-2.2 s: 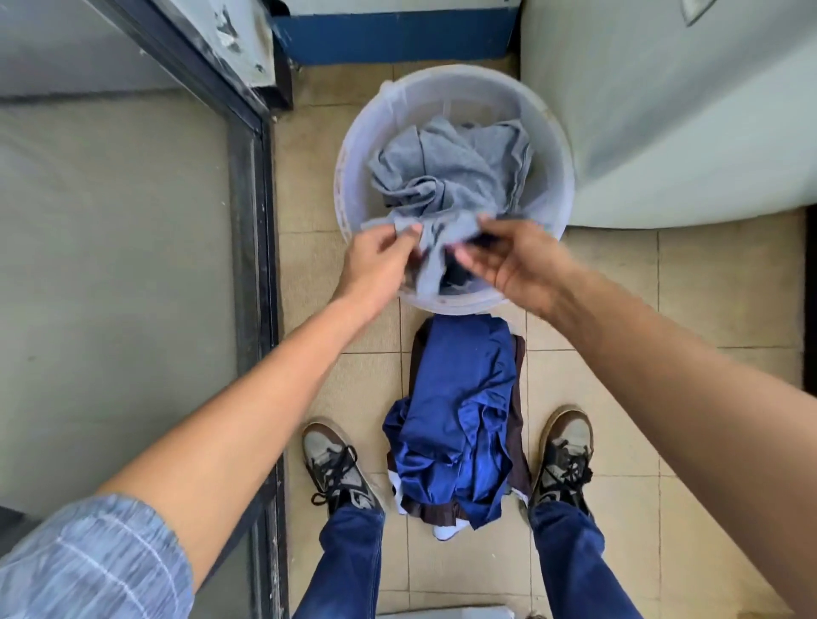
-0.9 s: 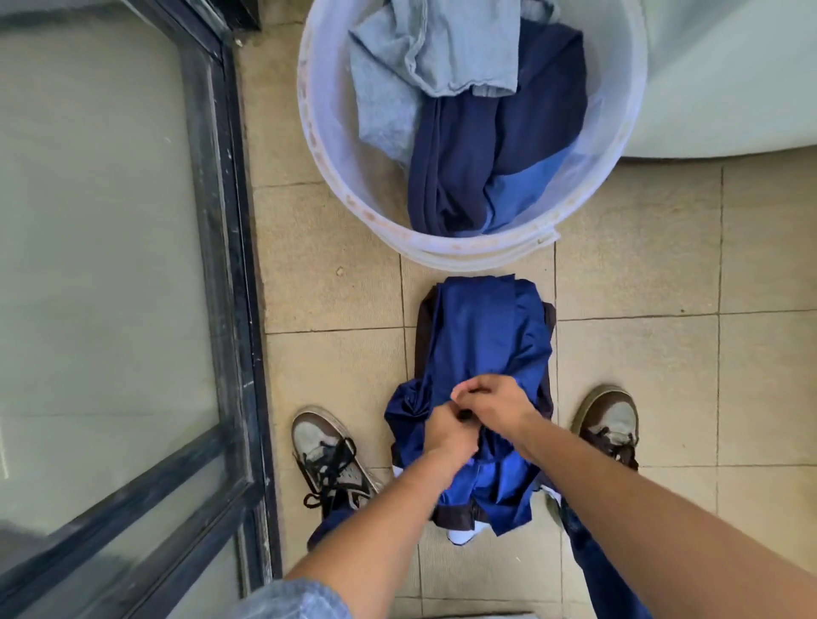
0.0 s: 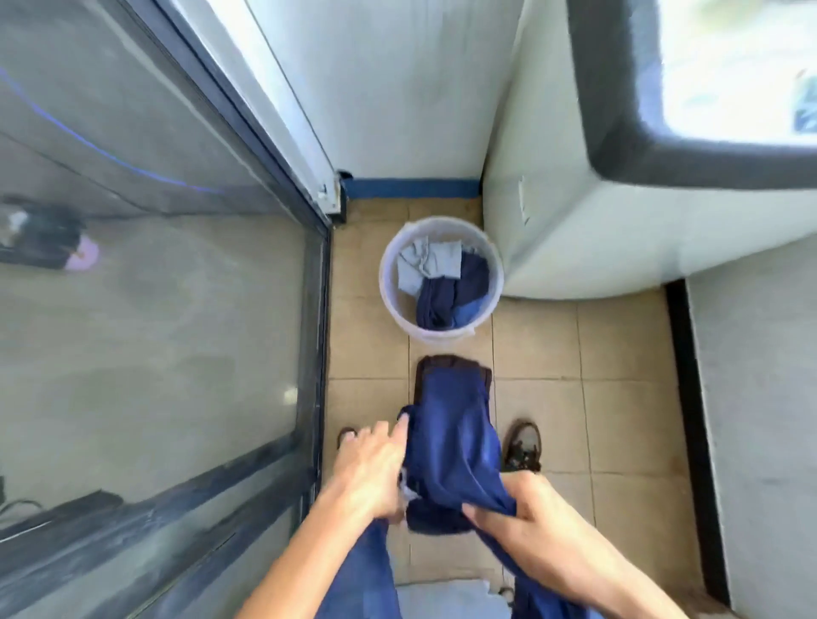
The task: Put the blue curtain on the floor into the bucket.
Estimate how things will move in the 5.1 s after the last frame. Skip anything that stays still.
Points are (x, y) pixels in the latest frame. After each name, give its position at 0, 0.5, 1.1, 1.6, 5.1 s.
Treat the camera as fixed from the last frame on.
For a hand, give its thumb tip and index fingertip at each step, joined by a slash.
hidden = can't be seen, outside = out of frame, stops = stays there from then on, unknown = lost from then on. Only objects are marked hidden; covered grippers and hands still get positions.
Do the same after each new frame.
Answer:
blue curtain: (457, 453) (662, 407) (459, 429) hidden (509, 294)
left hand: (407, 519)/(405, 428) (536, 428)/(539, 446) outside (710, 482)/(541, 157) outside/(613, 524)

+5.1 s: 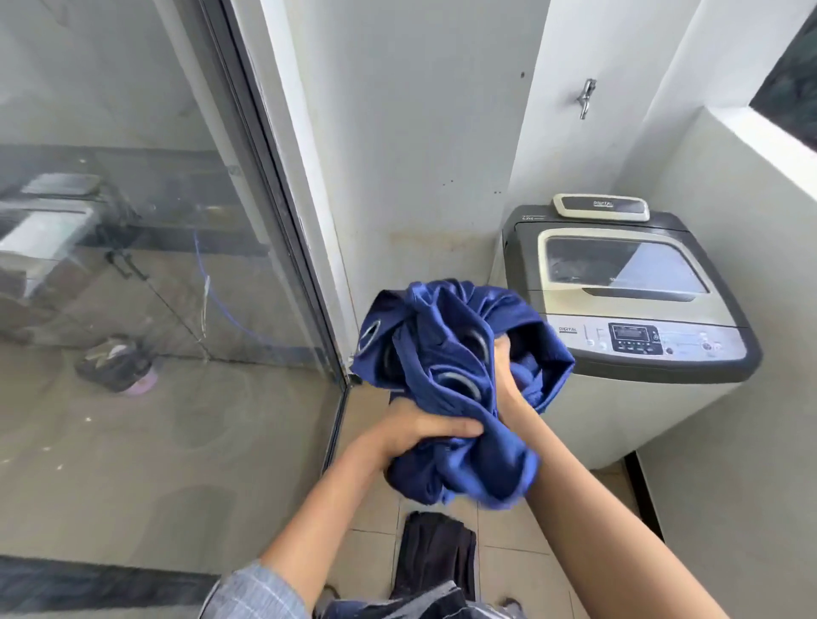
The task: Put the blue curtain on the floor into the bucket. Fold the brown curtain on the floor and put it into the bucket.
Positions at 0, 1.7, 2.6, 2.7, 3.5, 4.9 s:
blue curtain: (457, 383) (431, 448) (430, 445) (431, 445) (431, 445) hidden
brown curtain with white lining: (437, 555) (437, 555) (437, 555) (437, 555) (429, 576) (435, 309)
left hand: (486, 432)/(471, 419) (423, 422)/(424, 436) (417, 462)/(418, 459) (424, 457)/(427, 454) (422, 617)/(420, 616) (388, 238)/(404, 232)
right hand: (472, 333)/(466, 318) (435, 462)/(442, 438) (436, 456)/(432, 455) (454, 455)/(451, 451) (431, 583)/(437, 586) (391, 480)/(389, 458)

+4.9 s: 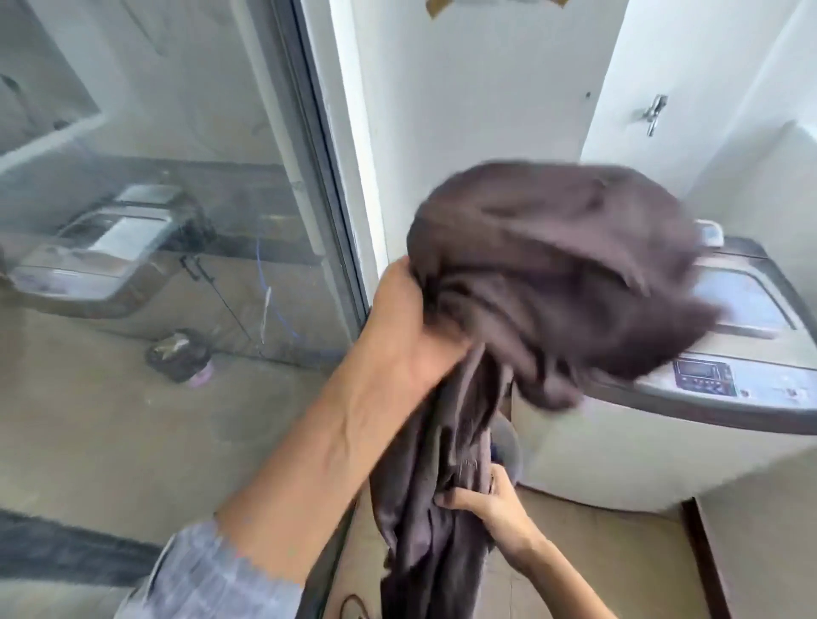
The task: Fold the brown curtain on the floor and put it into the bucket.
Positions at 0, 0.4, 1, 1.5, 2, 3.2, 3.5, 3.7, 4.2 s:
brown curtain with white lining: (492, 338) (463, 538) (496, 483) (485, 478) (537, 467) (556, 426) (510, 459) (506, 492) (576, 466)
left hand: (448, 265)/(467, 263) (414, 247)/(432, 253) (513, 444)/(511, 425) (477, 273)/(512, 290) (525, 312)/(582, 363) (640, 139)/(610, 176) (574, 248)/(578, 271) (488, 285)/(500, 304) (493, 494)/(522, 440)
right hand: (435, 506)/(433, 481) (498, 415)/(473, 374) (550, 295)/(535, 275) (464, 423)/(466, 395) (573, 334)/(572, 333) (460, 452)/(486, 365) (488, 434)/(505, 369) (513, 385)/(524, 339) (558, 218)/(553, 210)

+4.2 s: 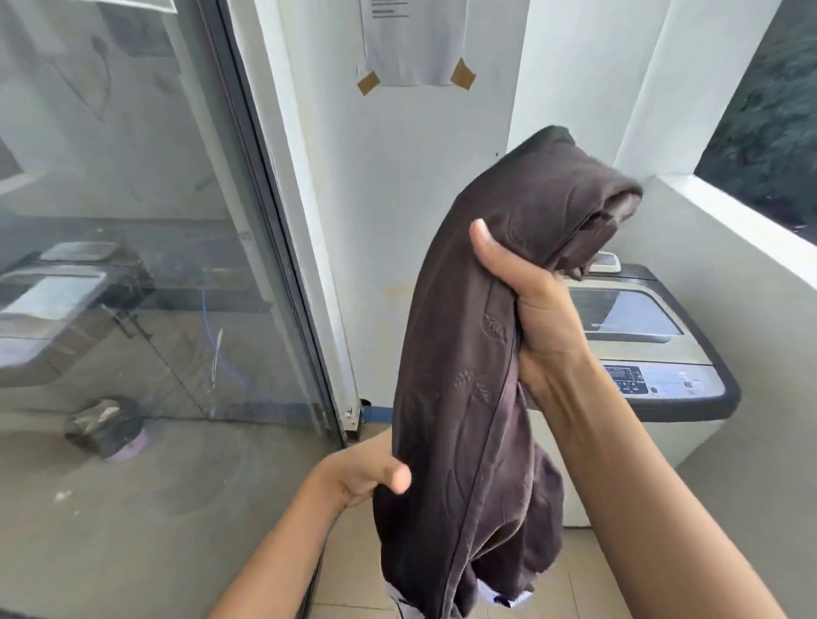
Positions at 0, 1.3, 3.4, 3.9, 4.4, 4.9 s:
brown curtain with white lining: (475, 376) (437, 450) (457, 529) (455, 543) (446, 487) (433, 467)
left hand: (443, 470)/(467, 433) (427, 328)/(453, 350) (421, 456)/(437, 461) (447, 501)/(480, 532) (440, 497)/(430, 476) (427, 439)/(432, 451)
right hand: (465, 236)/(466, 236) (424, 441)/(481, 348) (440, 490)/(453, 464) (455, 542)/(460, 542) (453, 492)/(444, 495) (447, 431)/(444, 441)

